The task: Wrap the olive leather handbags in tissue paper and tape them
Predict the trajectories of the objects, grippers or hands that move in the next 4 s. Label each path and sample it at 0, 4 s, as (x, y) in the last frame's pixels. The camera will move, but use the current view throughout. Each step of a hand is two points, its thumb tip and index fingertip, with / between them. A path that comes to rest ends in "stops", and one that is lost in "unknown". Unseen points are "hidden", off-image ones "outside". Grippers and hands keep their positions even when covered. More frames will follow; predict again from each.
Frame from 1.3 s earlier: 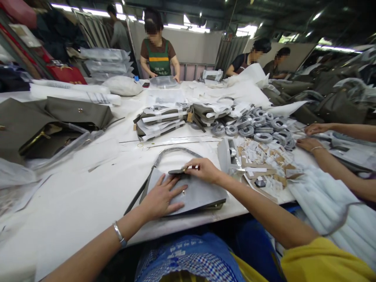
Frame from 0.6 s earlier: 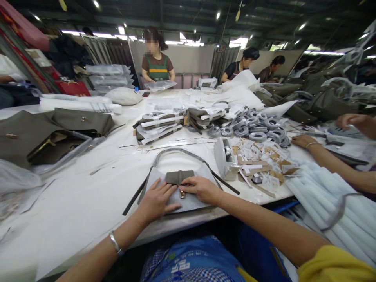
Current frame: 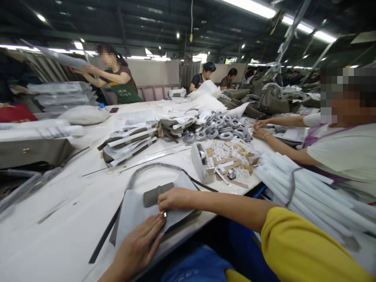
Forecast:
right hand: (164, 209)/(162, 212) outside

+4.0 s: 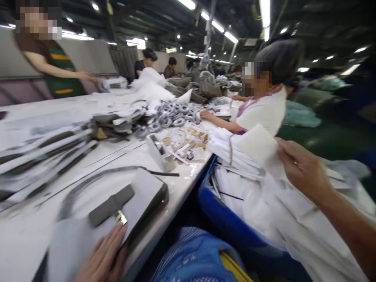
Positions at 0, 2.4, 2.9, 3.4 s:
olive leather handbag with tissue wrap: (107, 223) (138, 189) (138, 189) hidden
flat white foam pad: (260, 147) (141, 187) (137, 193) hidden
right hand: (277, 151)/(269, 140) (129, 208)/(131, 212) (249, 155)/(249, 146) (232, 183)/(224, 174)

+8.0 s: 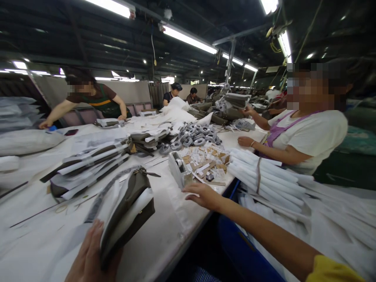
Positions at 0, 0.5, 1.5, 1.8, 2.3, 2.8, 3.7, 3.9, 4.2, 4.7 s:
olive leather handbag with tissue wrap: (122, 221) (108, 217) (117, 226) (123, 239) (114, 249) (116, 247) (116, 250) (117, 248) (120, 242) (119, 242)
flat white foam pad: hidden (89, 210) (108, 227) (124, 228) (120, 252) (122, 246) stops
white foam tube: (138, 217) (113, 214) (152, 211) (163, 218) hidden hidden hidden hidden hidden hidden
right hand: (186, 198)/(182, 192) (168, 220)/(166, 221) (166, 175)/(160, 175) (179, 192)/(174, 179) (169, 237)/(154, 222) (144, 206)/(145, 206) (141, 203)/(140, 195) (147, 200)/(142, 197) (143, 199)/(143, 196) (141, 196)/(142, 186)

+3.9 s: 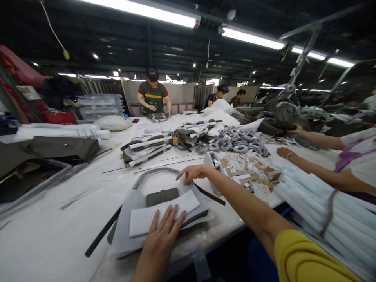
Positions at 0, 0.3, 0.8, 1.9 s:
right hand: (184, 187)/(179, 183) (180, 185)/(180, 182) (180, 181)/(181, 174) (191, 195)/(185, 188)

